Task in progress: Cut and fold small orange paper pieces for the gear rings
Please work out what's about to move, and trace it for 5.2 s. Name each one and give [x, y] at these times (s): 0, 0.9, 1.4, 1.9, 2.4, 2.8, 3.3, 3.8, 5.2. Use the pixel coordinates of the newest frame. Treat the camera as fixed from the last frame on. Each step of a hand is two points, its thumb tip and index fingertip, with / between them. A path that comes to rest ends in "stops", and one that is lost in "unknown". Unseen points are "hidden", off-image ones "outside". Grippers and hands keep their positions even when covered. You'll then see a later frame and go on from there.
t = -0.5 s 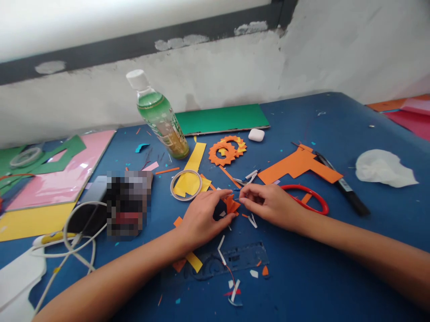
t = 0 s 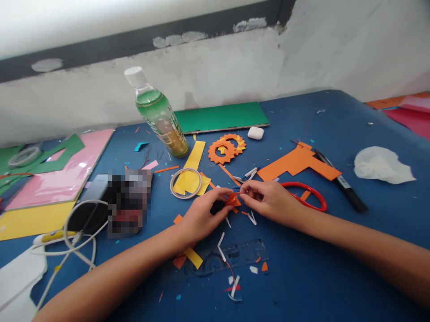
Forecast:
left hand: [230, 208]/[233, 193] [228, 201]/[227, 188] [229, 202]/[231, 190] [228, 203]/[229, 190] [228, 205]/[231, 193] [228, 205]/[231, 193] [228, 202]/[227, 190] [227, 200]/[225, 188] [229, 207]/[232, 195]
right hand: [242, 196]/[242, 199] [241, 192]/[242, 195] [240, 193]/[242, 196] [240, 192]/[242, 195] [239, 194]/[240, 198] [239, 193]/[236, 195] [241, 193]/[229, 190] [242, 194]/[228, 188] [238, 196]/[235, 193]

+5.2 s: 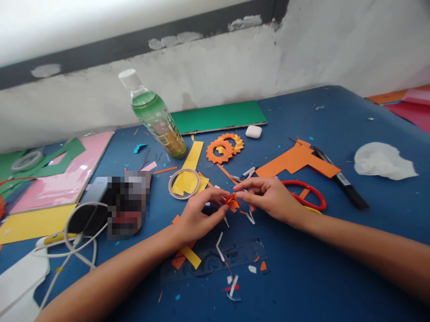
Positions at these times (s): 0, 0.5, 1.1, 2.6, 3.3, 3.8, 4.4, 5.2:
small folded orange paper piece: [232, 201] [233, 202] [233, 203] [234, 209] [233, 208] [233, 210] [233, 210] [235, 212]
left hand: [227, 207]/[229, 195] [227, 207]/[230, 195] [226, 208]/[231, 197] [228, 211]/[232, 206] [228, 208]/[230, 201] [229, 207]/[232, 204] stops
right hand: [235, 196]/[232, 193] [238, 195]/[236, 199] [236, 200]/[232, 201] [236, 202]/[233, 209] [237, 202]/[234, 206] [237, 205]/[235, 208] [237, 208]/[238, 212] [239, 212]/[240, 217]

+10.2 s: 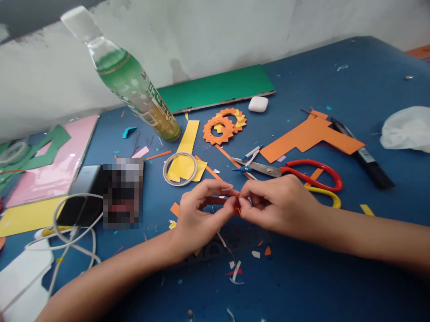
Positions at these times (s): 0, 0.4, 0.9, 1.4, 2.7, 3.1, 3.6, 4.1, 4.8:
small folded orange paper piece: [237, 206] [238, 208] [237, 204] [236, 203] [233, 213] [229, 196] [231, 189] [234, 196] [231, 198]
left hand: [235, 201]/[232, 190] [235, 201]/[233, 191] [234, 200]/[231, 192] [234, 202]/[230, 196] [236, 195]/[220, 190] [224, 187]/[210, 187] [229, 191]/[220, 181] [230, 190]/[219, 183] [228, 188]/[221, 185]
right hand: [243, 199]/[246, 204] [242, 200]/[244, 205] [241, 200]/[245, 203] [242, 199]/[246, 202] [240, 201]/[240, 207] [233, 195]/[226, 184] [235, 193]/[232, 183] stops

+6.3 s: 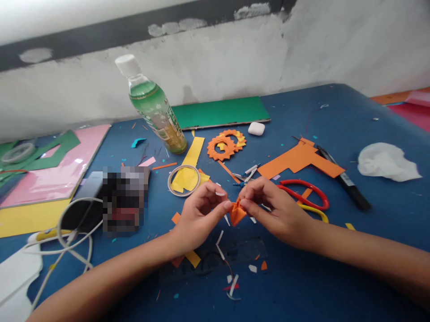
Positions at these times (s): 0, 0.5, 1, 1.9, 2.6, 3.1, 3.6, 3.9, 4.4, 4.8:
left hand: [232, 203]/[224, 199] [238, 208]/[229, 201] [239, 214]/[231, 207] [234, 209]/[229, 208] [237, 212]/[237, 201] [237, 209]/[236, 200] [238, 209]/[237, 199] [236, 208]/[233, 199] [235, 205]/[228, 199] [232, 196]/[229, 194]
right hand: [244, 202]/[247, 203] [245, 205]/[245, 209] [245, 205]/[246, 210] [240, 209]/[239, 217] [238, 214]/[237, 222] [239, 214]/[238, 224] [240, 212]/[242, 224] [242, 210]/[241, 222] [244, 208]/[245, 219] [250, 202]/[249, 212]

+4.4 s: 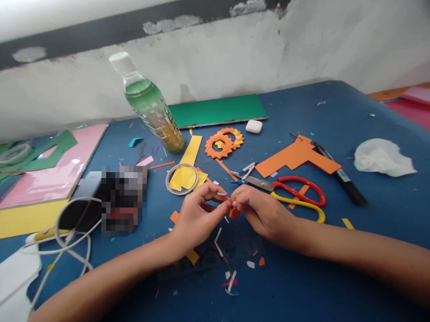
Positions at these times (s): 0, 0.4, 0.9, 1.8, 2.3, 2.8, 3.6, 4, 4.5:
small folded orange paper piece: [234, 210] [235, 206] [241, 217] [235, 209] [234, 209] [233, 206] [233, 203] stops
left hand: [232, 202]/[225, 197] [229, 193]/[226, 192] [241, 213]/[242, 199] [235, 204]/[225, 199] [233, 201]/[226, 198] [231, 197]/[227, 198] [226, 201]/[230, 200] [226, 200]/[228, 199] [227, 198]/[227, 198]
right hand: [241, 205]/[242, 216] [246, 198]/[245, 209] [249, 218]/[244, 228] [241, 207]/[242, 203] [242, 212]/[234, 201] [241, 204]/[235, 198] [241, 202]/[232, 199] [240, 200]/[235, 201] [243, 198]/[233, 197]

